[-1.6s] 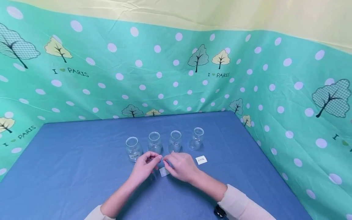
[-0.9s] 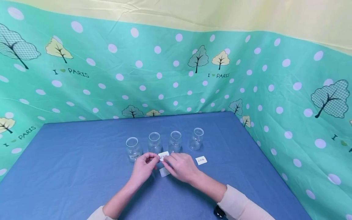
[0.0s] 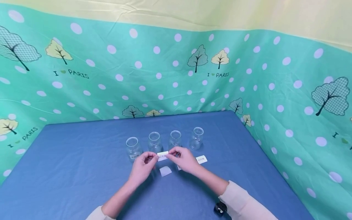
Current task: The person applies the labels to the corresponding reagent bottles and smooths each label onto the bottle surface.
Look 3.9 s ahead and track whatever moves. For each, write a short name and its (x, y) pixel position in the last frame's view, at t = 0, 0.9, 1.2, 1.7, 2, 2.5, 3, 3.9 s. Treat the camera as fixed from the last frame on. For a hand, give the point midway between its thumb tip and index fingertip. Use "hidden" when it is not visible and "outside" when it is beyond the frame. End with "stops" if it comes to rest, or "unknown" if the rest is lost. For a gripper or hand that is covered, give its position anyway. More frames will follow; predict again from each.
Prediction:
white handwritten label: (163, 156) (158, 155) (157, 154) (156, 152) stops
left hand: (155, 159) (151, 158) (150, 157) (149, 155) (148, 154) (148, 153) (148, 152) (147, 148)
right hand: (165, 157) (160, 157) (158, 155) (157, 153) (157, 152) (157, 151) (157, 148) (158, 145)

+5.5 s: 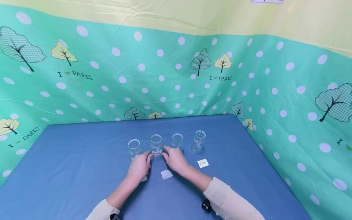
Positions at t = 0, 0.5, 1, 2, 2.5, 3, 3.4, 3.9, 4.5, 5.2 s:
white handwritten label: hidden (183, 170) (183, 170) (183, 168) (181, 162) (177, 158) (175, 155) (172, 157) stops
left hand: (149, 156) (156, 161) (175, 168) (178, 171) (175, 164) (171, 164) (169, 161) stops
right hand: (160, 151) (168, 158) (180, 163) (183, 170) (181, 165) (177, 162) (174, 159) (171, 161) (170, 160) (170, 158)

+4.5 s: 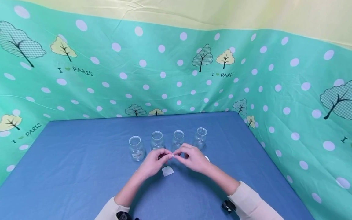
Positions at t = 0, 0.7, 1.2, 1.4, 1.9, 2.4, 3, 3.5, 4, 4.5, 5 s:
white handwritten label: (173, 155) (173, 154) (175, 149) (177, 147) (180, 142) (182, 141) (183, 141) (182, 143) (182, 144) (181, 147) (178, 152)
pale label backing paper: hidden hidden (173, 152) (174, 152) (173, 149) (180, 154) (187, 163) (186, 165) stops
left hand: (170, 158) (170, 157) (168, 158) (167, 159) (166, 157) (175, 161) (182, 169) (179, 172) (177, 166) (172, 155) (173, 154)
right hand: (171, 158) (171, 156) (177, 150) (179, 147) (184, 142) (186, 141) (186, 141) (185, 142) (186, 143) (183, 147) (179, 154)

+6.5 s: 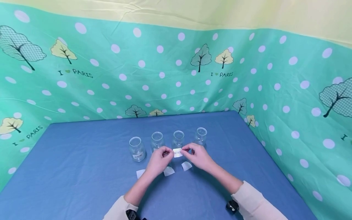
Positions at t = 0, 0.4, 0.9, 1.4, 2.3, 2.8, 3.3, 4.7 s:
left hand: (171, 154) (173, 155) (175, 155) (174, 153) (173, 151) (173, 146) stops
right hand: (179, 152) (182, 151) (183, 151) (183, 150) (182, 148) stops

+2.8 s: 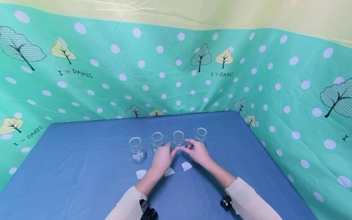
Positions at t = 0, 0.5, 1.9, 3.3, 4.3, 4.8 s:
left hand: (173, 147) (171, 146) (171, 148) (181, 155) (198, 165) (198, 163)
right hand: (180, 145) (181, 144) (181, 146) (195, 152) (205, 162) (205, 161)

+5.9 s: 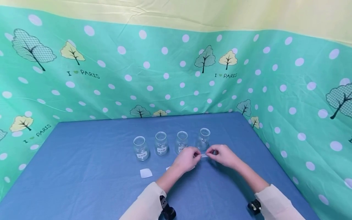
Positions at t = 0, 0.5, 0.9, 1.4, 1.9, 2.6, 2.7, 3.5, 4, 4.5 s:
white handwritten label: (204, 155) (201, 152) (199, 150) (200, 150) (199, 150) (198, 153) (198, 153) (198, 151) (198, 152) (201, 149)
right hand: (205, 156) (202, 154) (201, 153) (202, 152) (200, 153) (197, 156) (197, 156) (197, 154) (200, 153) (205, 148)

